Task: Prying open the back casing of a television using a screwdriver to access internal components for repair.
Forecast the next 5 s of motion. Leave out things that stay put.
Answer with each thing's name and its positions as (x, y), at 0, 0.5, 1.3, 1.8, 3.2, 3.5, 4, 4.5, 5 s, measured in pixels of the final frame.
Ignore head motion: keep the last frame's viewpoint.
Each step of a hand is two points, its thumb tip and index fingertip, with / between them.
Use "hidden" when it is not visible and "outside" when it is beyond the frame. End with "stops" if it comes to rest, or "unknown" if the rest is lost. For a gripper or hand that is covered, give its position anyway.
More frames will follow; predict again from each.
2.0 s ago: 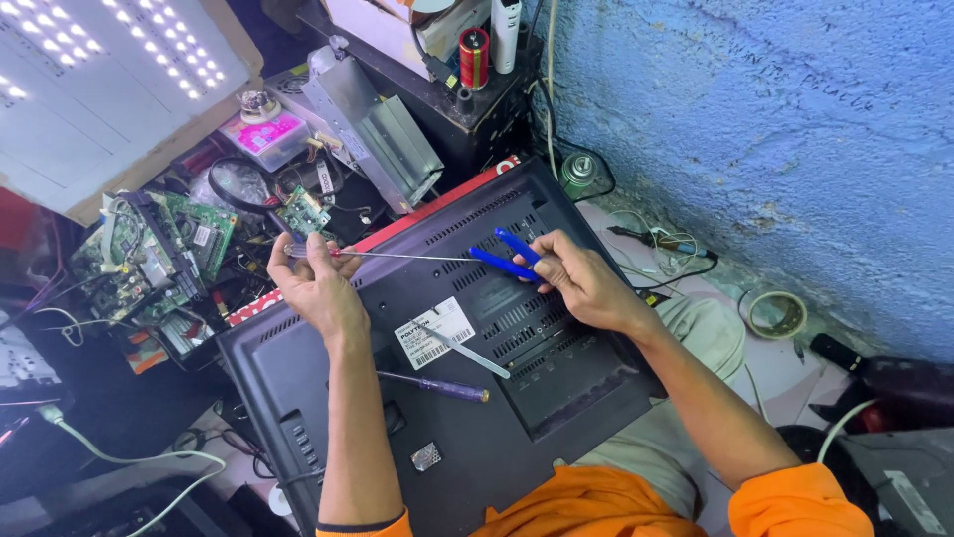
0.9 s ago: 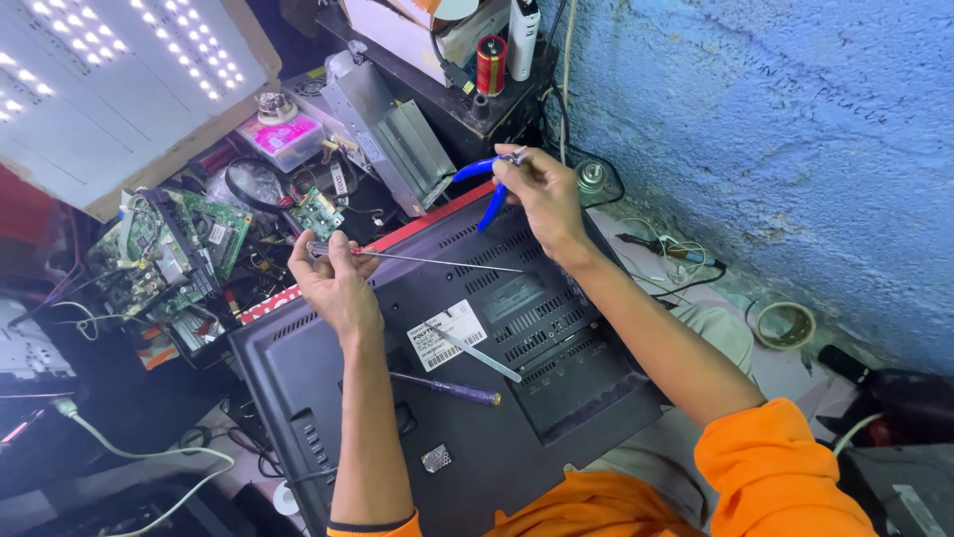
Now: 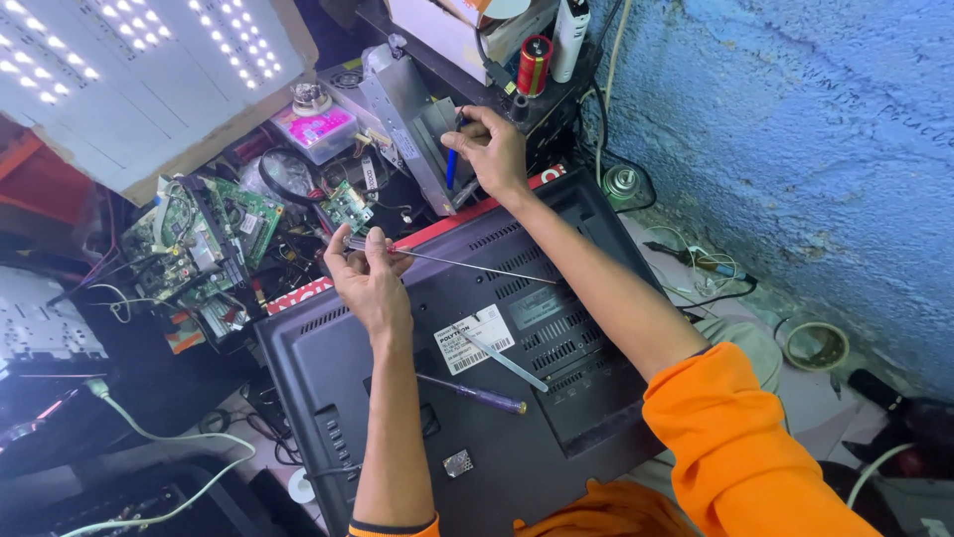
blue-handled cutting pliers: (455, 146) (443, 149) (434, 144) stops
long thin screwdriver with clear handle: (411, 254) (412, 254) (410, 252) (412, 253) (425, 267) (403, 259) (343, 256) (306, 269) (278, 259)
left hand: (372, 232)/(346, 226) (374, 231)/(347, 226) (375, 230)/(348, 225) (375, 231)/(349, 224) (383, 227)/(336, 208) (361, 228)/(329, 217) (264, 244)/(248, 226) (222, 266)/(196, 247) (254, 260)/(220, 257)
right hand: (439, 134)/(454, 112) (430, 144)/(446, 124) (446, 147)/(445, 131) (453, 147)/(442, 136) (536, 339)/(528, 314) (529, 303)/(526, 300) (491, 269)/(490, 274) stops

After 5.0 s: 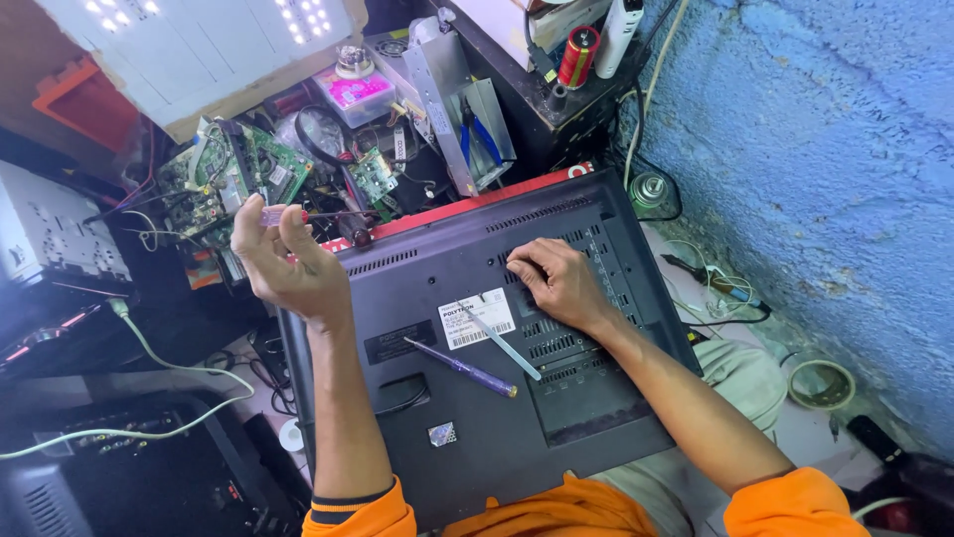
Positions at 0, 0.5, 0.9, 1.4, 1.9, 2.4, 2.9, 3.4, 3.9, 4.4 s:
long thin screwdriver with clear handle: (310, 215) (337, 207) (350, 207) (308, 210) (345, 182) (358, 177) (353, 167) (336, 174) (346, 168) (348, 154)
left hand: (288, 212)/(257, 204) (336, 201)/(315, 187) (348, 198)/(334, 186) (267, 218)/(247, 219) (325, 208)/(315, 223) (357, 209)/(347, 214) (346, 210)/(334, 195) (313, 213)/(307, 206) (318, 218)/(312, 209) (321, 215)/(330, 202)

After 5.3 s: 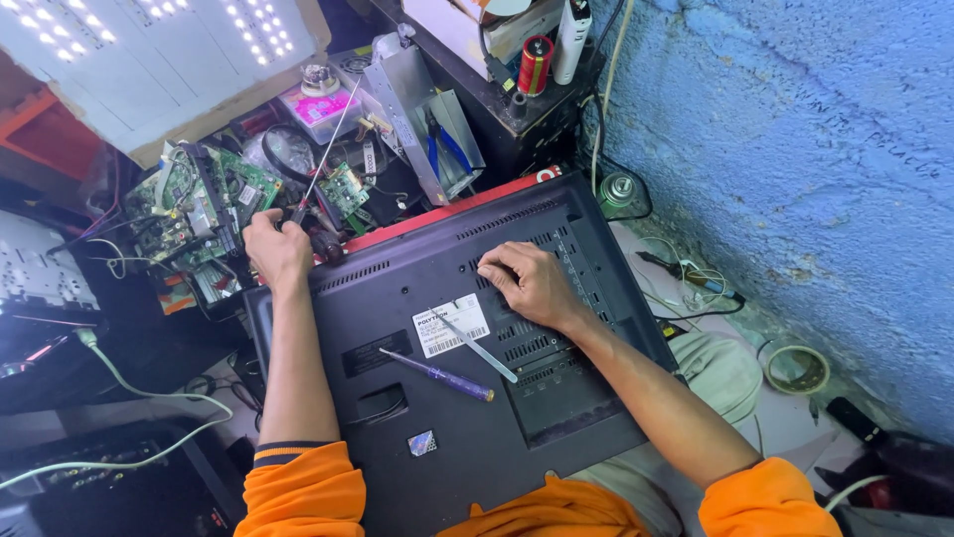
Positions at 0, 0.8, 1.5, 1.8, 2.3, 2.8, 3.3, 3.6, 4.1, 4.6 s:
long thin screwdriver with clear handle: (316, 176) (321, 177) (323, 166) (320, 161) stops
screwdriver with thick red and black handle: (322, 240) (322, 240) (322, 240) (322, 240) (322, 240) (322, 240) (321, 237) (327, 238) (312, 225) (452, 236)
left hand: (283, 229)/(280, 214) (307, 225)/(291, 213) (312, 209)/(300, 201) (306, 209)/(293, 196) (310, 211)/(295, 190) (289, 194)/(282, 186) (348, 237)/(313, 233) (349, 243)/(326, 228) (324, 238)/(301, 208) (479, 226)/(453, 196)
right hand: (481, 264)/(480, 269) (479, 262)/(478, 268) (480, 259)/(478, 266) (481, 262)/(478, 266) (479, 261)/(478, 267) (477, 259)/(478, 266) (477, 261)/(478, 266) (477, 260)/(478, 266) (477, 259)/(477, 265) (518, 233)/(500, 227)

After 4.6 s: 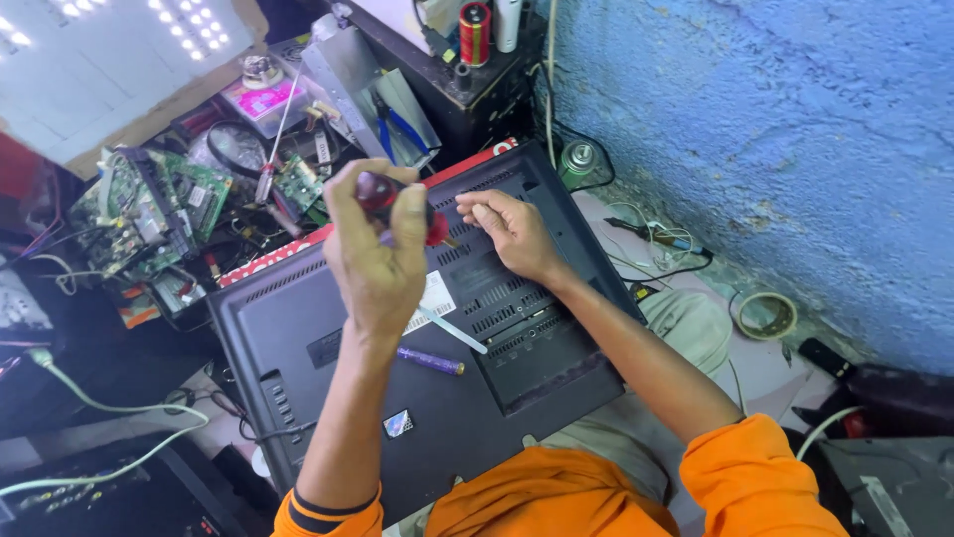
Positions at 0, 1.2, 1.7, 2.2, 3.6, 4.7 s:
screwdriver with thick red and black handle: (400, 209) (520, 264) (541, 281) (549, 283) (545, 280) (554, 276)
left hand: (421, 193)/(391, 166) (573, 276)/(530, 231) (590, 293)/(556, 252) (588, 293)/(564, 250) (578, 298)/(566, 251) (583, 305)/(589, 250)
right hand: (476, 206)/(458, 202) (536, 332)/(531, 311) (537, 311)/(542, 304) (523, 308)/(538, 282) (542, 299)/(542, 302) (541, 303)/(539, 306)

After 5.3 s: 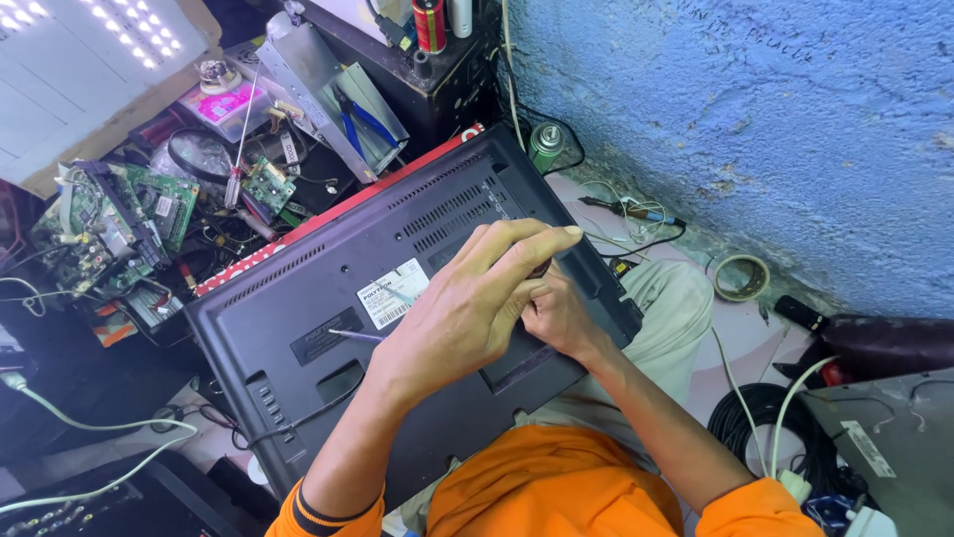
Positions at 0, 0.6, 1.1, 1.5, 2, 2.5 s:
screwdriver with thick red and black handle: (538, 268) (507, 252) (509, 253) (531, 264) stops
left hand: (501, 288)/(571, 240) (540, 262)/(549, 218) (571, 288)/(553, 227) (565, 293)/(541, 229) (507, 293)/(565, 236) (536, 269)/(557, 215)
right hand: (530, 294)/(532, 303) (523, 295)/(526, 304) (519, 293)/(522, 300) (508, 296)/(509, 303) stops

